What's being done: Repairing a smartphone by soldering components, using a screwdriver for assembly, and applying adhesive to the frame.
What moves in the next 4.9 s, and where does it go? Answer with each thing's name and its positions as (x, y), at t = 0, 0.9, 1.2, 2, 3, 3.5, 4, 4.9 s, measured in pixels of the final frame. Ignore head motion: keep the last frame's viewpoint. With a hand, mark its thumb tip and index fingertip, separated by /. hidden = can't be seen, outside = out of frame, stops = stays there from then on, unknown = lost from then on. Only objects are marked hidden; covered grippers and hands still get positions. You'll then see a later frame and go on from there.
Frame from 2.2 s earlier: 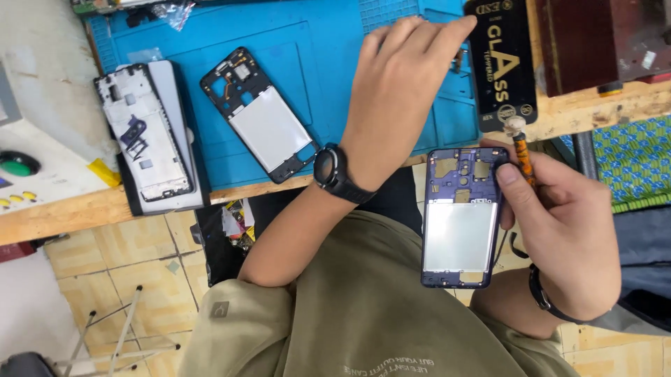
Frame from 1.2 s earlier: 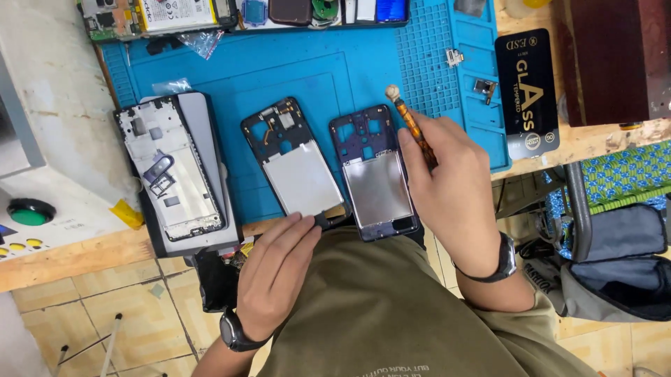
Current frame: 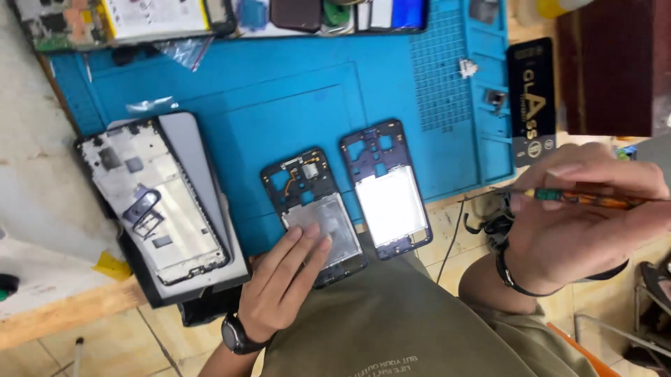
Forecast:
black phone midframe: (313, 216) (316, 216) (314, 216) (317, 211) (324, 220) (316, 221) (316, 234) (321, 224)
orange-handled craft knife: (582, 198) (529, 253) (515, 269) (369, 233) hidden hidden (487, 284) (350, 272)
small squeeze bottle with yellow band: (561, 5) (461, 178) (423, 243) (330, 243) hidden hidden hidden hidden
left hand: (317, 254)/(326, 241) (322, 253)/(328, 242) (325, 253)/(328, 240) (320, 254)/(326, 241) (330, 263)/(338, 249) (321, 259)/(324, 250) (321, 269)/(322, 262) (313, 273)/(328, 260)

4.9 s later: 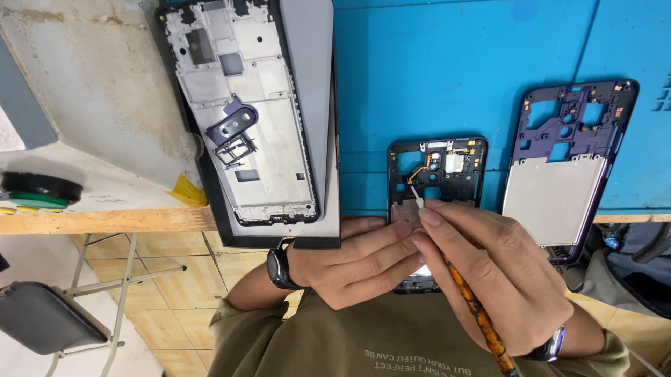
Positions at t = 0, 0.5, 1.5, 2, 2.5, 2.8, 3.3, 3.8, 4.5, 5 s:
orange-handled craft knife: (469, 296) (468, 296) (465, 293) (461, 293) (463, 291) (465, 287) (465, 287) (468, 286) (484, 305) outside
left hand: (400, 266)/(423, 255) (399, 268)/(421, 255) (399, 263)/(421, 255) (396, 264)/(421, 255) (396, 265)/(421, 254) (397, 264)/(421, 253) (397, 263)/(422, 254) (399, 263)/(423, 254) (406, 262)/(425, 256) (413, 265)/(433, 261)
right hand: (410, 237)/(426, 216) (413, 236)/(423, 215) (410, 231)/(424, 213) (414, 228)/(417, 215) (410, 231)/(422, 214) (412, 235)/(423, 212) (410, 230)/(423, 208) (415, 226)/(429, 206) (429, 242)/(443, 218) outside/(646, 254)

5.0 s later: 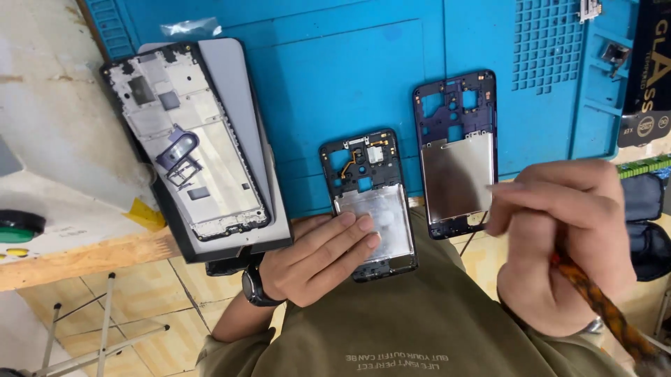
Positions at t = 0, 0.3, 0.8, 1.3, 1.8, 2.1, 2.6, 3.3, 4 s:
black phone midframe: (368, 204) (371, 204) (370, 205) (370, 205) (362, 175) (364, 163) (341, 128) (344, 128) (348, 125)
orange-handled craft knife: (592, 295) (388, 236) (345, 222) (424, 170) (567, 108) (544, 199) (468, 192) (455, 173) (553, 8)
small orange flex cable: (347, 165) (347, 165) (348, 167) (400, 160) (459, 151) (507, 133) (461, 117) (449, 110) (464, 32)
left hand: (361, 246)/(373, 238) (357, 248)/(365, 247) (353, 259)/(365, 245) (359, 251)/(367, 240) (368, 222)/(373, 220) (392, 240)/(387, 203) (382, 223)/(397, 207) (420, 190)/(422, 188) (417, 210)/(420, 200)
right hand: (538, 185)/(507, 188) (378, 207)/(370, 184) (358, 176)/(339, 178) (389, 157)/(393, 153) (496, 131)/(495, 141) (529, 146)/(537, 143) (461, 154)/(474, 134) (450, 143)/(456, 119) outside/(551, 14)

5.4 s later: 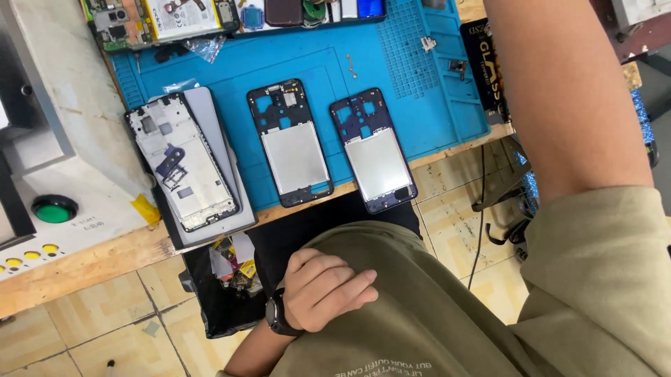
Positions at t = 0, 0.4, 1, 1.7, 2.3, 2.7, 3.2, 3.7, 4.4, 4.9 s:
purple and white glue tube: hidden hidden (471, 191) (427, 177) (409, 108) (387, 115) (381, 115) (379, 118) (378, 111) (379, 108)
small white glue cap: hidden hidden (413, 220) (366, 191) hidden hidden hidden hidden hidden hidden
left hand: (375, 290)/(370, 275) (390, 344)/(404, 311) (389, 225)/(378, 193) (365, 192)/(371, 188) (348, 172)/(344, 173) (355, 164)/(340, 168) (348, 159)/(336, 169) stops

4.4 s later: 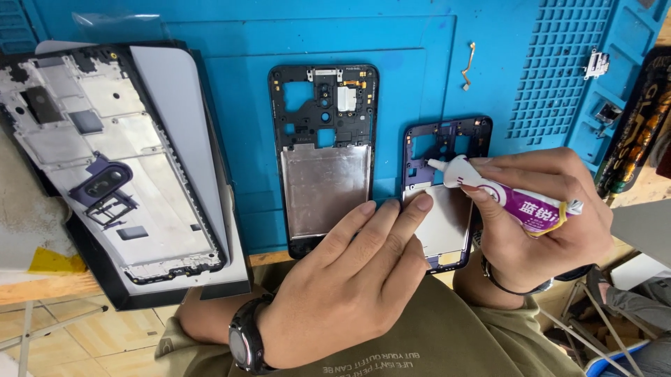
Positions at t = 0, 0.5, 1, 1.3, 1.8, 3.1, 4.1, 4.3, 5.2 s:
purple and white glue tube: (506, 196) (511, 189) (515, 185) (529, 181) (565, 205) (544, 185) (535, 178) (531, 177) (536, 175)
left hand: (432, 261)/(406, 254) (429, 259)/(406, 254) (427, 262)/(408, 249) (423, 255)/(407, 248) (429, 259)/(413, 244) stops
right hand: (464, 182)/(492, 171) (472, 174)/(496, 164) (474, 167)/(500, 158) (490, 163)/(510, 155) (525, 201)/(548, 185) (502, 164)/(526, 158) (492, 154)/(517, 154) (488, 154)/(513, 152) (496, 152)/(520, 156)

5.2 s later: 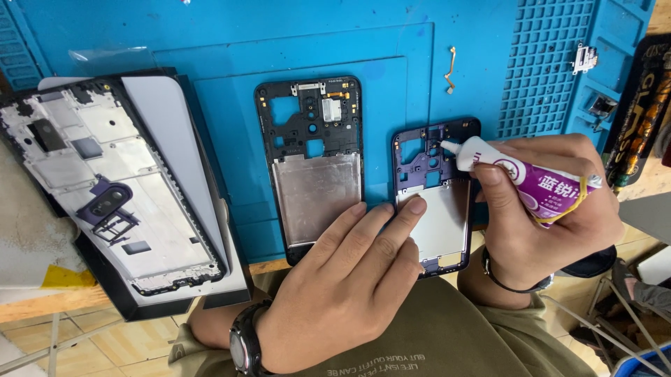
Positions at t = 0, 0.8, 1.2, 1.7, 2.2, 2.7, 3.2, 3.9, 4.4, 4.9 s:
purple and white glue tube: (522, 177) (526, 177) (525, 181) outside outside outside outside outside hidden hidden
left hand: (420, 263)/(405, 252) (419, 265)/(405, 255) (417, 268)/(405, 263) (443, 376)/outside outside outside outside outside outside outside
right hand: (481, 156)/(506, 159) (485, 157)/(506, 158) (483, 158)/(508, 161) outside outside/(567, 369) outside outside/(571, 372) outside outside (513, 108)/(524, 103)

